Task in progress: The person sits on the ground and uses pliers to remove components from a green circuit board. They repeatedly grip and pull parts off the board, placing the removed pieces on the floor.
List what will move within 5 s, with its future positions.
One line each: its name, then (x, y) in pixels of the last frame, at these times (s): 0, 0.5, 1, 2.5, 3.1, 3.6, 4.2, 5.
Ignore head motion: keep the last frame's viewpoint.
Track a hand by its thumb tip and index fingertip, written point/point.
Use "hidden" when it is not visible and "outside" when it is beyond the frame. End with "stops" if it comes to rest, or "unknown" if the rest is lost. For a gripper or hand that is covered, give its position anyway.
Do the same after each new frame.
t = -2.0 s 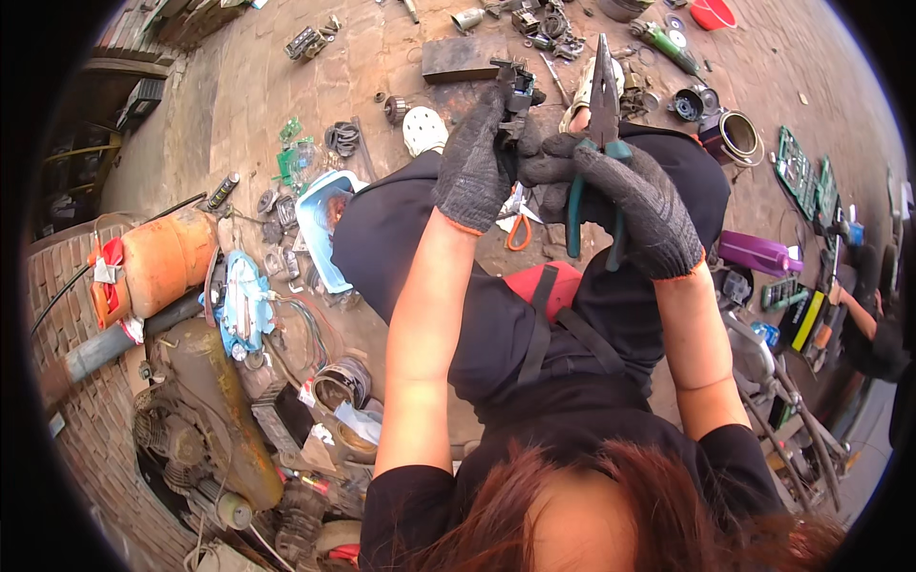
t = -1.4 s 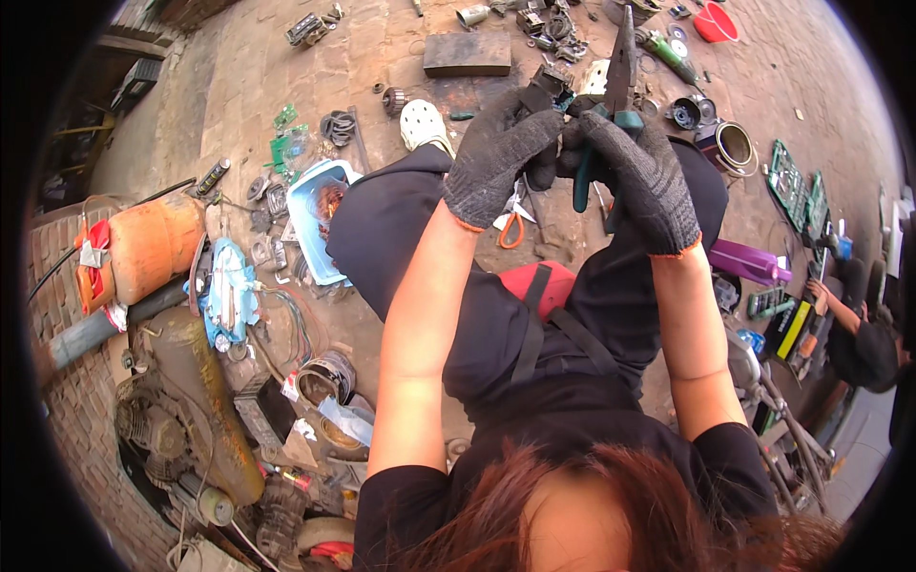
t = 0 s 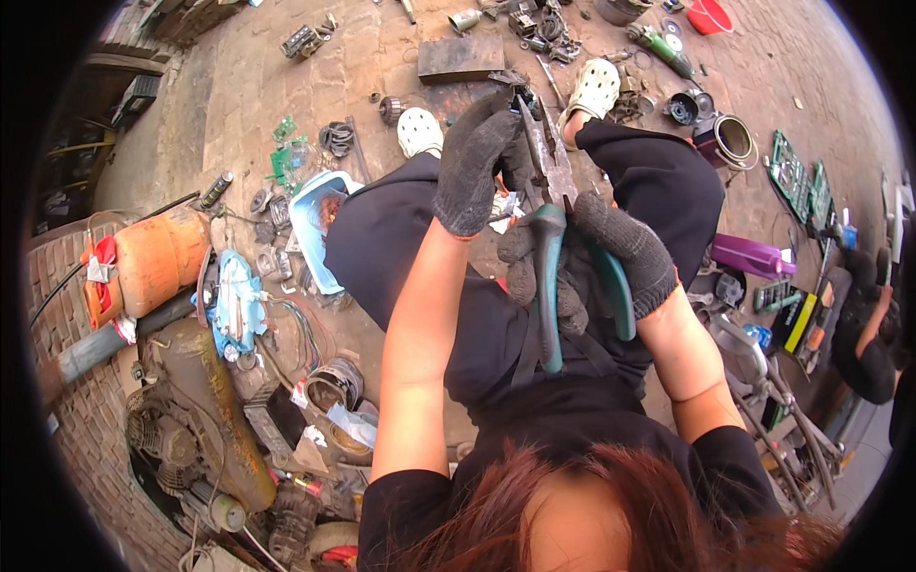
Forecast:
green-handled long-nose pliers: (555, 197) (566, 191) (567, 228) (528, 204) (521, 191) (546, 210) (576, 182) (560, 186)
black plastic housing: (512, 97) (512, 89) (514, 117) (496, 97) (495, 99) (519, 115) (545, 103) (481, 119)
left hand: (503, 111)/(520, 102) (510, 119)/(522, 115) (541, 166)/(543, 119) (496, 103)/(499, 80) (499, 115)/(484, 73) (510, 127)/(502, 91) (557, 136)/(535, 81) (508, 123)/(501, 113)
right hand: (584, 204)/(533, 201) (632, 201)/(575, 199) (594, 231)/(537, 253) (533, 226)/(479, 229) (497, 220)/(485, 236) (534, 241)/(510, 252) (605, 187)/(563, 223) (558, 223)/(541, 222)

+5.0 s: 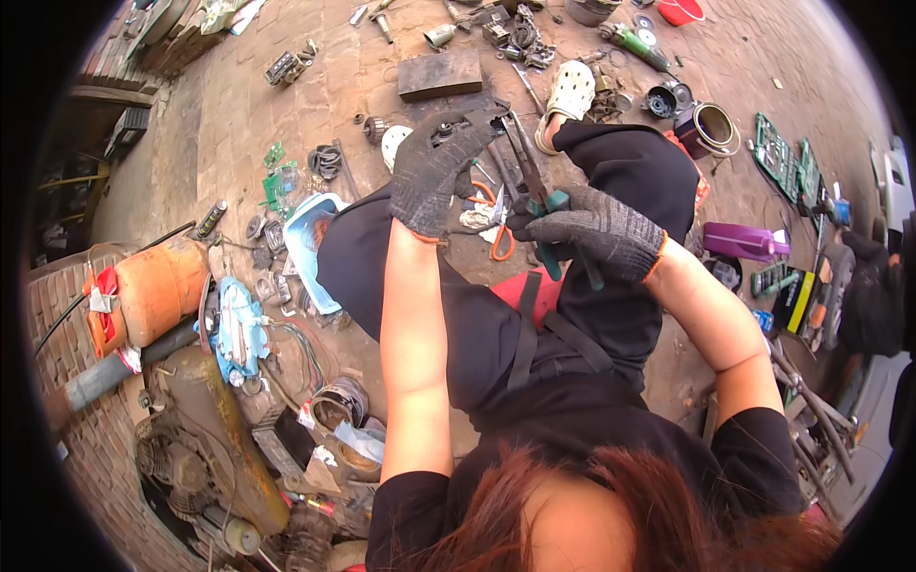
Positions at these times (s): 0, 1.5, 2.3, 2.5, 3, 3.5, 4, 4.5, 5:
green-handled long-nose pliers: (535, 189) (480, 232) (514, 266) (519, 270) (503, 225) (505, 243) (534, 241) (536, 276) (532, 271)
green circuit board: hidden hidden hidden hidden hidden (480, 149) (476, 185) (472, 229) hidden
black plastic housing: (455, 132) hidden hidden hidden hidden hidden (489, 195) (477, 240) (466, 240)
left hand: (481, 133)/(475, 124) (369, 125)/(407, 161) (461, 141)/(452, 183) (470, 153)/(468, 187) (436, 132)/(463, 164) (479, 153)/(482, 179) (506, 220)/(492, 184) (489, 264)/(458, 223) (473, 270)/(455, 224)
right hand: (536, 224)/(521, 226) (464, 257)/(474, 283) (509, 290)/(521, 303) (517, 293)/(526, 307) (486, 241)/(480, 252) (491, 263)/(506, 278) (525, 256)/(526, 268) (534, 305)/(550, 316) (543, 323)/(545, 318)

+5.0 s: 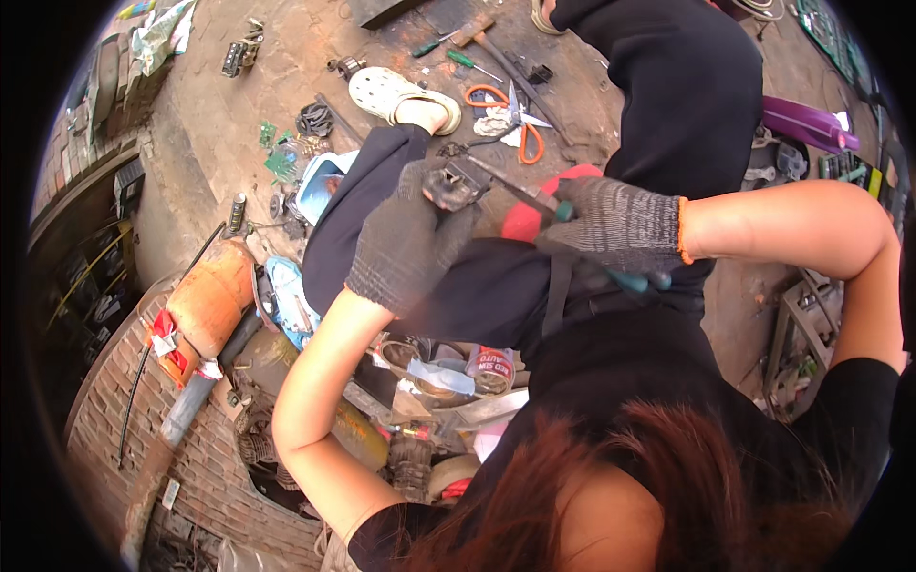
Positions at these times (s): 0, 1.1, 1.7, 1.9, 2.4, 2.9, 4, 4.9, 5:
green-handled long-nose pliers: (544, 204) (581, 273) (588, 249) (586, 243) (566, 218) (546, 181) (625, 213) (508, 141) (506, 114)
green circuit board: hidden hidden hidden hidden hidden hidden (516, 236) (396, 115) (409, 84)
black plastic housing: (454, 184) (485, 282) (519, 224) (517, 221) (502, 196) (491, 155) (529, 273) (432, 147) (436, 112)
left hand: (471, 219)/(437, 168) (536, 316)/(525, 268) (541, 234)/(544, 201) (537, 230)/(539, 200) (525, 197)/(522, 184) (507, 157)/(505, 142) (507, 274)/(513, 206) (333, 95)/(386, 88) (345, 67)/(395, 65)
right hand: (566, 270)/(569, 260) (653, 324)/(603, 270) (613, 294)/(618, 285) (611, 287)/(616, 276) (587, 264)/(597, 239) (565, 219)/(589, 200) (658, 229)/(620, 200) (555, 163)/(551, 134) (557, 137)/(553, 112)

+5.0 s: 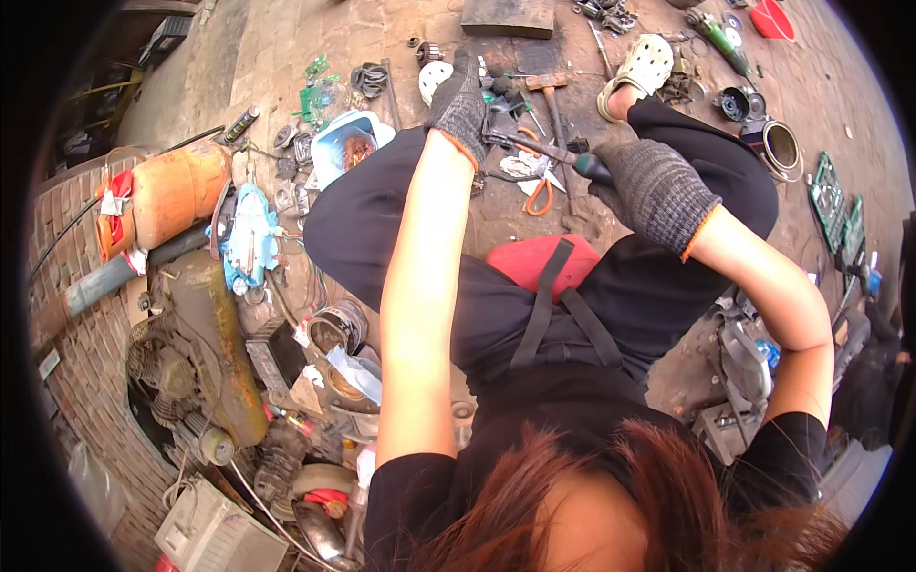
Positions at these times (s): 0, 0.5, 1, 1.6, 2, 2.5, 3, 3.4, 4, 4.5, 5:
green-handled long-nose pliers: (565, 157) (578, 183) (590, 206) (546, 182) (534, 188) (554, 168) (568, 156) (561, 149) (584, 129) (593, 193) (596, 180)
green circuit board: (492, 94) (498, 95) (478, 114) (448, 123) (439, 132) (494, 167) (527, 220) (513, 196) (501, 154) (522, 183) (554, 222)
black plastic housing: (499, 129) (517, 144) (497, 163) (477, 102) (480, 121) (512, 113) (511, 145) (488, 125) (514, 97) (552, 132) (538, 130)
left hand: (452, 49)/(490, 73) (469, 59)/(518, 71) (412, 77)/(489, 75) (436, 113)/(442, 99) (459, 130)/(451, 120) (449, 162)/(466, 145) (510, 175)/(524, 181) (510, 145)/(513, 159) (536, 137)/(543, 142) (563, 205)/(562, 209) (584, 255)/(587, 227)
right hand: (598, 192)/(601, 173) (603, 215)/(599, 185) (613, 247)/(595, 208) (548, 212)/(538, 214) (528, 228)/(542, 210) (566, 198)/(574, 174) (596, 162)/(597, 140) (593, 161)/(599, 144) (636, 157)/(618, 97) (640, 240)/(632, 193) (640, 264)/(609, 223)

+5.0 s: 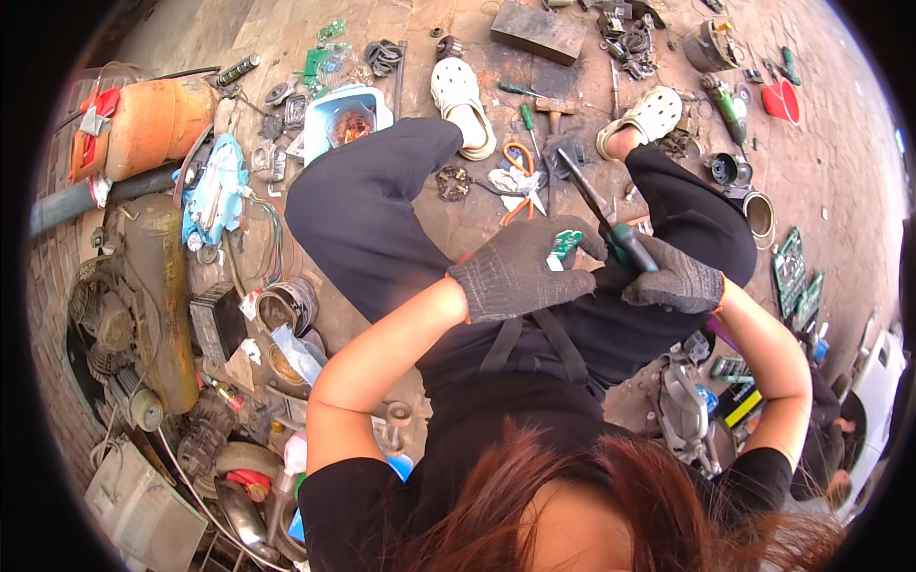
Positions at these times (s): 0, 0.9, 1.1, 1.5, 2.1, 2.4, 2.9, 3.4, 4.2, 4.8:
green-handled long-nose pliers: (607, 216) (594, 257) (597, 261) (624, 254) (634, 265) (632, 273) (613, 256) (622, 266) (617, 273) (608, 293)
green circuit board: (565, 246) (524, 184) (521, 186) (547, 187) (588, 213) (480, 146) (499, 149) (502, 165) (524, 169) (523, 196)
black plastic housing: (567, 156) (576, 176) (570, 182) (597, 179) (626, 193) (583, 214) (560, 164) (545, 209) (510, 240) (549, 235)
left hand: (587, 283)/(593, 257) (587, 211)/(573, 146) (587, 212)/(576, 150) (601, 206)/(590, 162) (624, 209)/(621, 177) (561, 171)/(560, 128) (559, 166)/(556, 140) (548, 199)/(552, 174) (515, 226)/(517, 210) (536, 219)/(539, 194)
right hand: (631, 301)/(606, 257) (595, 359)/(570, 307) (617, 362)/(573, 308) (677, 299)/(601, 268) (680, 302)/(609, 278) (651, 299)/(605, 275) (654, 345)/(572, 308) (631, 352)/(611, 305) (658, 328)/(635, 275) (643, 343)/(615, 340)

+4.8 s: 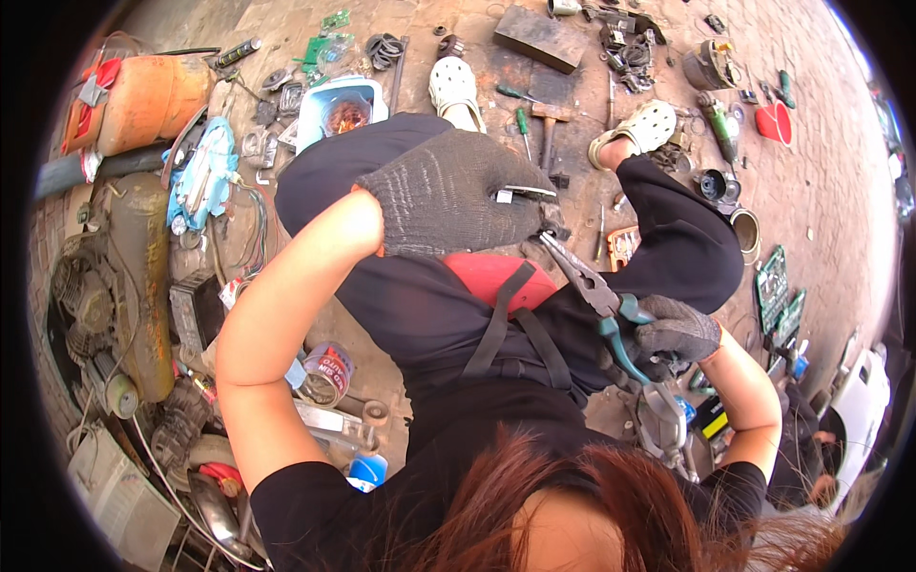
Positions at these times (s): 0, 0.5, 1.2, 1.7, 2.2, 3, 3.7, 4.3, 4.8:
green-handled long-nose pliers: (600, 296) (608, 217) (605, 247) (610, 235) (610, 228) (586, 230) (587, 231) (586, 237) (611, 262)
green circuit board: (524, 193) (534, 142) (527, 157) (534, 163) (530, 162) (520, 182) (528, 173) (529, 181) (526, 187)
black plastic housing: (547, 233) (582, 144) (580, 163) (584, 178) (577, 163) (565, 161) (561, 149) (560, 150) (574, 167)
left hand: (536, 216)/(538, 192) (580, 163)/(571, 134) (568, 176)/(568, 141) (576, 188)/(574, 164) (569, 181)/(565, 162) (557, 188)/(546, 161) (567, 173)/(551, 145) (565, 171)/(551, 142) (561, 191)/(558, 155)
right hand: (633, 346)/(604, 343) (591, 272)/(598, 232) (610, 312)/(595, 283) (620, 299)/(600, 272) (619, 277)/(603, 255) (597, 275)/(576, 277) (590, 287)/(575, 278) (594, 288)/(560, 271) (632, 311)/(591, 316)

